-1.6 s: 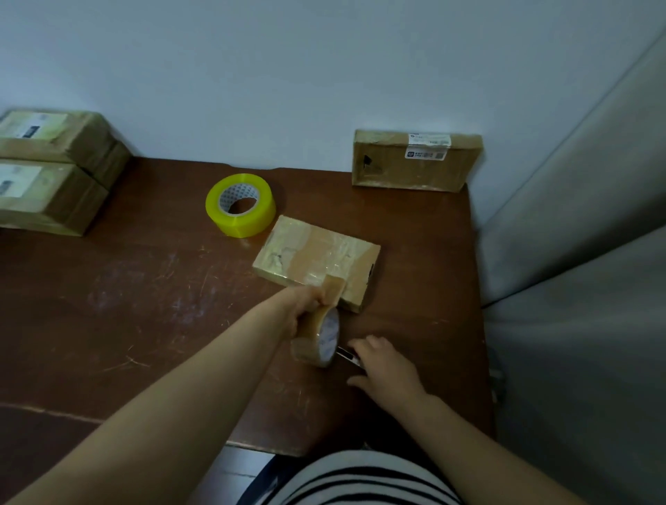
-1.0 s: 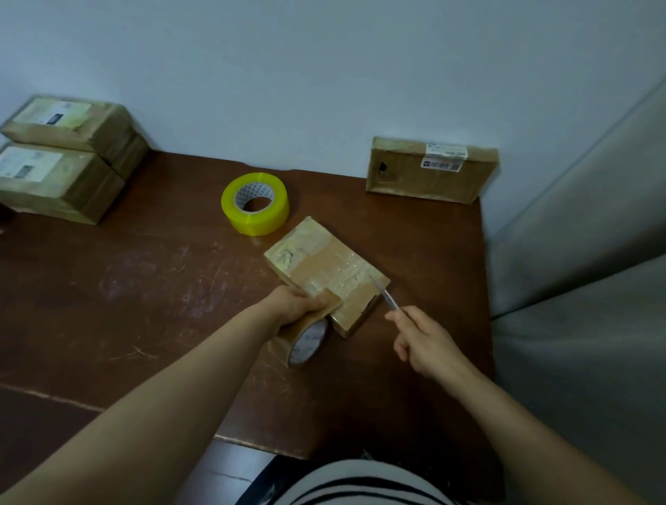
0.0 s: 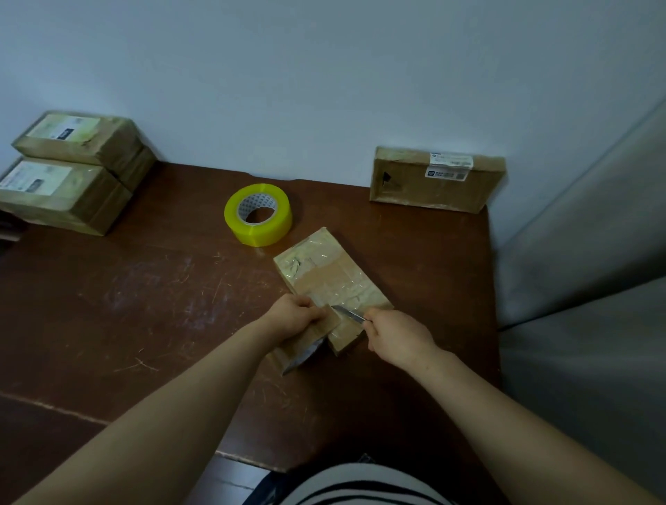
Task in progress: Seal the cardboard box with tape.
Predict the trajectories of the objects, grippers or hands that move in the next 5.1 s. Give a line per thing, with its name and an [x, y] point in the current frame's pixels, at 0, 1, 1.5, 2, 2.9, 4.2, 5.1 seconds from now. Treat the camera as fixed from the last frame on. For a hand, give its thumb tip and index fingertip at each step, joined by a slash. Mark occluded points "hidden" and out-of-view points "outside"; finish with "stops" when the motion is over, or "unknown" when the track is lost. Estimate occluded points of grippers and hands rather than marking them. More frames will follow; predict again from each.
small cardboard box with large shipping label: [331, 284] [331, 284] [331, 284] [331, 284] [331, 284] [332, 287] [322, 300]
brown tape roll: [301, 346] [300, 343] [289, 342] [348, 300] [417, 252] [442, 249] [442, 249]
metal utility knife: [355, 315] [353, 279] [416, 271] [414, 291] [409, 325] stops
left hand: [325, 308]/[317, 320] [325, 309]/[321, 318] [315, 301]/[304, 314] [362, 279]/[351, 252] [322, 246]/[331, 261] [323, 260]/[298, 235] [282, 275]/[266, 258]
right hand: [363, 319]/[365, 329] [347, 284]/[351, 287] [407, 281]/[402, 276] [402, 294]/[393, 300] [415, 267]/[410, 261] [326, 296]/[352, 263] [340, 274]/[344, 253]

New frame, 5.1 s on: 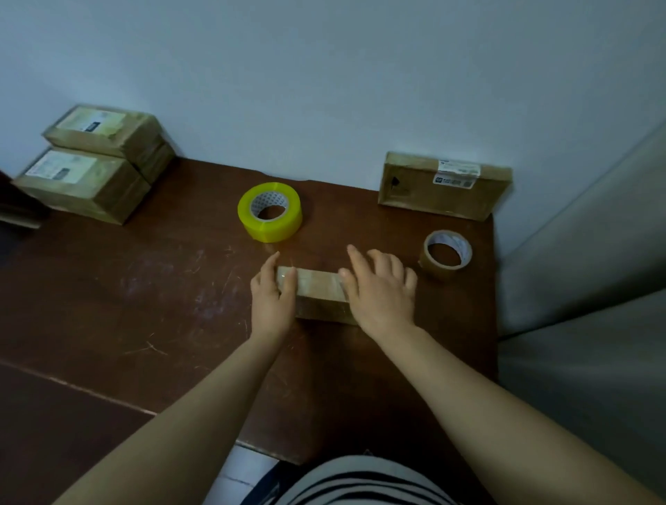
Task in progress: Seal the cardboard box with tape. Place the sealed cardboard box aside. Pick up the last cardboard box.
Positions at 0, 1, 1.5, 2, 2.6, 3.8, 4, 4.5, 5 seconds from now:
small cardboard box with large shipping label: [328, 295] [325, 259] [255, 281] [116, 264] [36, 203] [88, 165] stops
left hand: [291, 269]/[276, 252] [270, 270]/[232, 244] [172, 293]/[159, 277] [33, 299]/[15, 273] outside [36, 170]/[22, 137] [68, 182]/[64, 148] [223, 250]/[225, 209] [298, 246]/[304, 214]
right hand: [346, 270]/[351, 251] [374, 274]/[377, 245] [299, 288]/[320, 249] [157, 267]/[172, 240] [67, 206]/[91, 186] [100, 181]/[130, 181] [140, 205]/[164, 206] [293, 279]/[304, 275] [357, 272]/[366, 264]

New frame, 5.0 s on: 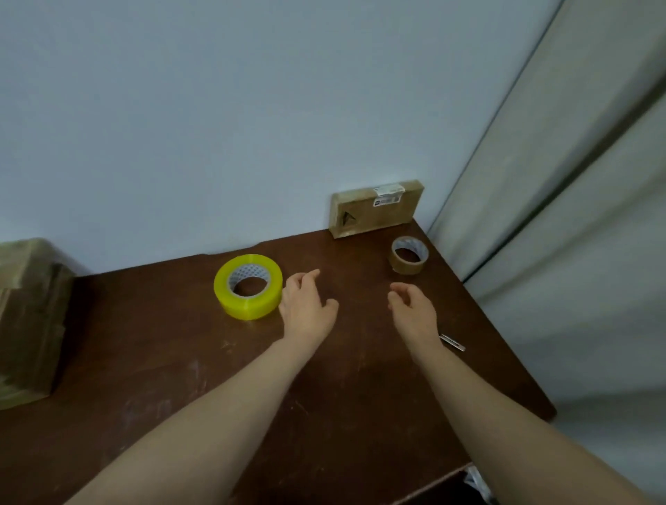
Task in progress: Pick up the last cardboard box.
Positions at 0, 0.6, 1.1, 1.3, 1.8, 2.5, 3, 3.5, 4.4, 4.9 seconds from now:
flat cardboard box with a tear and barcode sticker: [376, 209] [376, 209] [375, 210] [379, 207] [366, 272] [388, 381] [386, 373] [388, 379] [377, 340] [365, 332]
left hand: [328, 297]/[313, 268] [341, 275]/[324, 257] [346, 274]/[325, 258] [344, 269]/[324, 255] [323, 251]/[291, 246] [349, 377]/[333, 406] [345, 378]/[305, 375] [341, 374]/[318, 372] [334, 342]/[321, 335] [318, 337]/[307, 340]
right hand: [392, 292]/[390, 284] [400, 211]/[392, 202] [391, 216]/[381, 190] [396, 204]/[383, 186] [393, 251]/[382, 234] [396, 347]/[379, 336] [371, 411]/[353, 371] [378, 395]/[361, 358] [426, 306]/[423, 291] [426, 290]/[415, 292]

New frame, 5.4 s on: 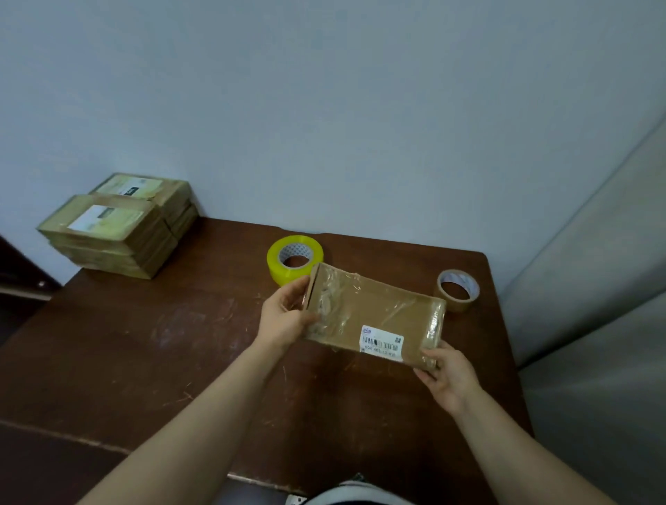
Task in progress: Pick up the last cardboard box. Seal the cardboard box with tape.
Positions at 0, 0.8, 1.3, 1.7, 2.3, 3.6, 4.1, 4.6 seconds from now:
flat cardboard box with a tear and barcode sticker: [375, 315] [340, 307] [334, 312] [339, 316] [344, 329] [342, 356] stops
left hand: [315, 323]/[308, 281] [295, 315]/[285, 293] [306, 293]/[276, 280] [305, 300]/[283, 290] [302, 294]/[295, 307] [294, 359]/[276, 350] [325, 390]/[302, 347] [328, 400]/[301, 351]
right hand: [420, 355]/[422, 334] [394, 338]/[408, 306] [392, 304]/[382, 304] [389, 318]/[395, 302] [386, 327]/[391, 317] [394, 353]/[405, 330] [357, 371]/[368, 340] [356, 370]/[366, 339]

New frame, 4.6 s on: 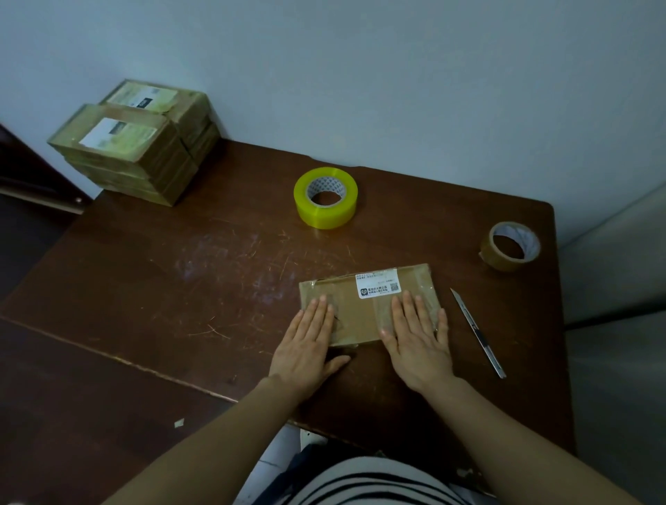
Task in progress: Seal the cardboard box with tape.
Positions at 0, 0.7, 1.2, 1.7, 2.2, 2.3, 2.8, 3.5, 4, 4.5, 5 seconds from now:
flat cardboard box with a tear and barcode sticker: [369, 305] [399, 293] stops
yellow tape roll: [326, 197] [326, 197] [320, 193] [310, 205] [429, 235] [438, 243] [463, 265] [484, 191] [494, 179] [498, 164] [496, 154]
left hand: [352, 351]/[327, 298] [338, 308]/[306, 267] [290, 246]/[275, 223] [298, 186]/[282, 205] [416, 249]/[416, 202] [418, 256]/[421, 210] [430, 235]/[460, 175] [470, 177]/[488, 164] [481, 173]/[513, 145] [488, 158]/[513, 130] [508, 154]/[506, 141]
right hand: [384, 324]/[399, 293] [391, 283]/[402, 255] [322, 219]/[327, 181] [316, 246]/[315, 223] [439, 246]/[451, 213] [444, 260]/[448, 231] [461, 268]/[470, 229] [416, 262]/[465, 212] [424, 232]/[468, 190] [427, 217]/[472, 178] [429, 208]/[470, 183]

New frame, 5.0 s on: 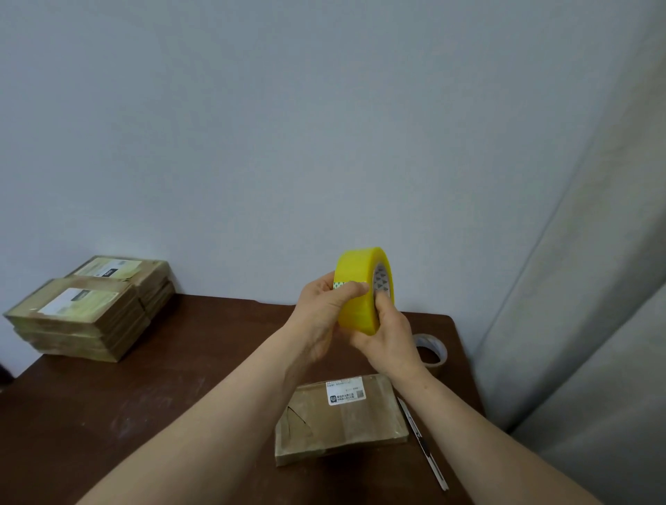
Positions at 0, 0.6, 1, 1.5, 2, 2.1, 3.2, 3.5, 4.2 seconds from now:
yellow tape roll: [364, 289] [373, 293] [376, 289] [374, 292] [371, 296] [371, 296] [370, 299] [369, 313] [372, 310]
left hand: [367, 290]/[368, 282] [363, 279]/[365, 285] [365, 286]/[364, 287] [362, 304]/[377, 281] [355, 307]/[375, 282] [352, 313]/[372, 284] [350, 305]/[365, 286] [349, 320]/[365, 296] [352, 314]/[372, 292]

